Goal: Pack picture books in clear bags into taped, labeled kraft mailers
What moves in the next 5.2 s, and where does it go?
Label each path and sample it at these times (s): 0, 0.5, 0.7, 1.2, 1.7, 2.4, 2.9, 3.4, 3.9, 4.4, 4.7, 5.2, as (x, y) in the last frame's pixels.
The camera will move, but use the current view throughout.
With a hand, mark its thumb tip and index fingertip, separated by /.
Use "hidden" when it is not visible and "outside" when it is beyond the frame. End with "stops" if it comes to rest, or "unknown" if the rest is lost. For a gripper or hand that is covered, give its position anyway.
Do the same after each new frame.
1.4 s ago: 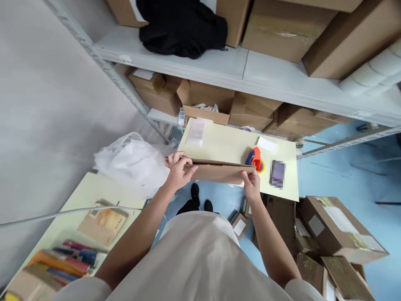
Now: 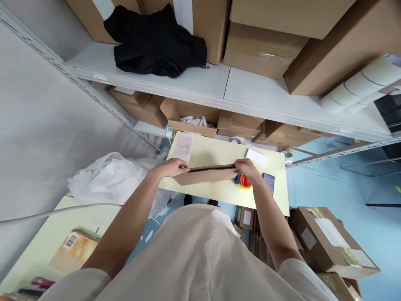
small brown cardboard box: (208, 174) (209, 172) (207, 168) (208, 169) (207, 169) (209, 168) (206, 171) (210, 171) (212, 169) stops
orange and blue tape dispenser: (242, 181) (242, 181) (242, 181) (242, 181) (242, 181) (242, 181) (242, 181) (242, 181) (242, 181) (242, 181) (244, 169) (232, 157)
left hand: (189, 170)/(187, 170) (184, 162)/(183, 165) (181, 159)/(181, 160) (194, 161)/(191, 162) (190, 181)/(190, 171) (192, 170)/(186, 157) (192, 169)/(188, 158) (197, 171)/(201, 159) (210, 181)/(208, 161) (208, 172)/(211, 163) (211, 179)/(211, 163) (212, 182)/(212, 164)

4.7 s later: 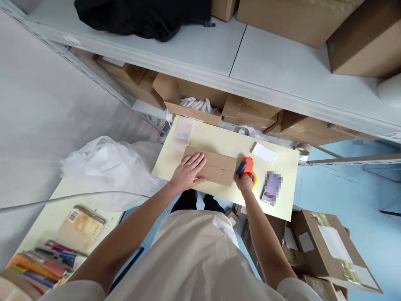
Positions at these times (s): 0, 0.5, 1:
small brown cardboard box: (211, 166) (209, 169) (199, 172)
orange and blue tape dispenser: (246, 170) (234, 163) (221, 168)
left hand: (205, 179)/(207, 160) (205, 182)/(208, 162) (197, 161)/(206, 156)
right hand: (237, 175)/(239, 178) (251, 157)/(252, 173) (225, 161)/(234, 173)

